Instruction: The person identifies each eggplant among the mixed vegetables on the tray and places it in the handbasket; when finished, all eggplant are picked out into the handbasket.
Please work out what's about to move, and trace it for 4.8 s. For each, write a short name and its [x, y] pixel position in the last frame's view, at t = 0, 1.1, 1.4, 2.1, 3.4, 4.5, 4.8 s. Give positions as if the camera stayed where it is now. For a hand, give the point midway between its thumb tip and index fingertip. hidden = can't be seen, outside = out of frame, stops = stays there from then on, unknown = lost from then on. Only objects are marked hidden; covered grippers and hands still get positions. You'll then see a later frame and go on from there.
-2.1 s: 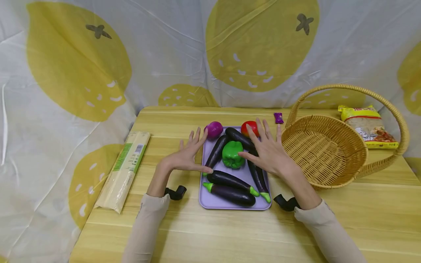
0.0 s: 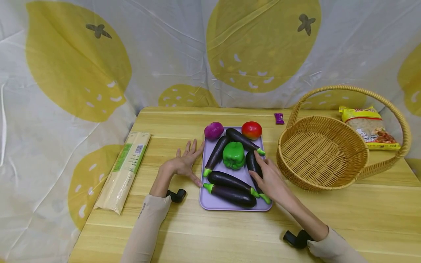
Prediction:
dark purple eggplant: [256, 174] [295, 143] [318, 135] [324, 136] [323, 150] stops
right hand: [249, 160] [282, 129] [302, 119] [313, 128] [307, 120] [233, 181] [229, 180]

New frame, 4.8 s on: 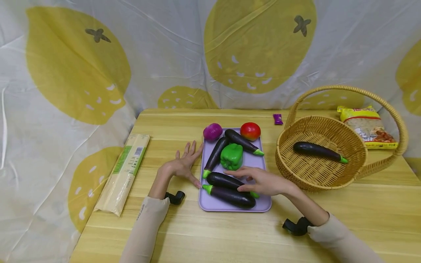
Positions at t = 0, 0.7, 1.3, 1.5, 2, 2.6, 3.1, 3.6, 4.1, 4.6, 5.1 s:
dark purple eggplant: [230, 182] [230, 183] [233, 182] [239, 177] [271, 143] [307, 129] [318, 136] [316, 137] stops
right hand: [227, 181] [226, 183] [229, 181] [235, 176] [268, 141] [300, 124] [312, 131] [313, 134] [310, 133] [305, 124] [272, 136]

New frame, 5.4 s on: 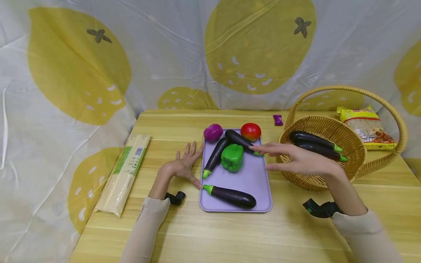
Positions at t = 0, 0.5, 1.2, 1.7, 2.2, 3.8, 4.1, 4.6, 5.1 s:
dark purple eggplant: [232, 197] [232, 197] [230, 197] [231, 196] [237, 194] [312, 144] [315, 145] [317, 152] [315, 153]
right hand: [255, 159] [231, 193] [227, 200] [228, 199] [235, 195] [310, 142] [312, 143] [314, 151] [314, 152]

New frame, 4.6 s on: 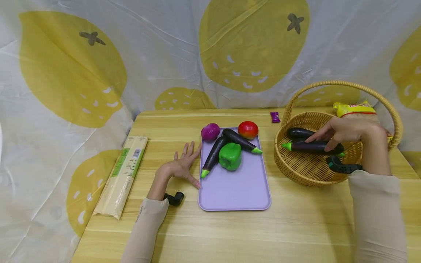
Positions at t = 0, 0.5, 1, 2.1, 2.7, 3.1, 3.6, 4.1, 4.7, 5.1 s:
dark purple eggplant: [314, 148] [312, 149] [308, 152] stops
dark purple eggplant: [241, 141] [241, 141] [241, 141] [241, 141] [240, 140] [239, 141] [238, 140] [239, 136] [254, 124] [282, 126]
right hand: [311, 146] [312, 148] [311, 148] [240, 134] [237, 138] [237, 139] [236, 139] [238, 135] [253, 122] [281, 124]

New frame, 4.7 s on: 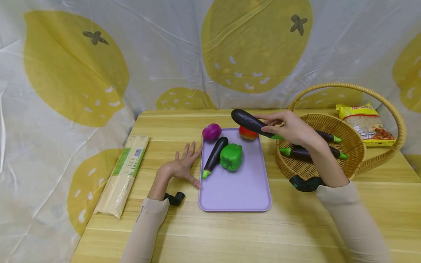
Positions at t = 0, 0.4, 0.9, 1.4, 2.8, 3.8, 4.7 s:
dark purple eggplant: [256, 125] [284, 127] [309, 138] [310, 143] [309, 147] stops
right hand: [255, 123] [283, 125] [308, 137] [307, 140] [277, 141] [206, 163] [203, 165]

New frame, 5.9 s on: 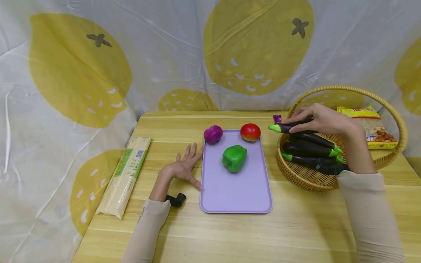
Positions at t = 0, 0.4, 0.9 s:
dark purple eggplant: [296, 126] [319, 132] [321, 138]
right hand: [283, 128] [302, 130] [304, 132]

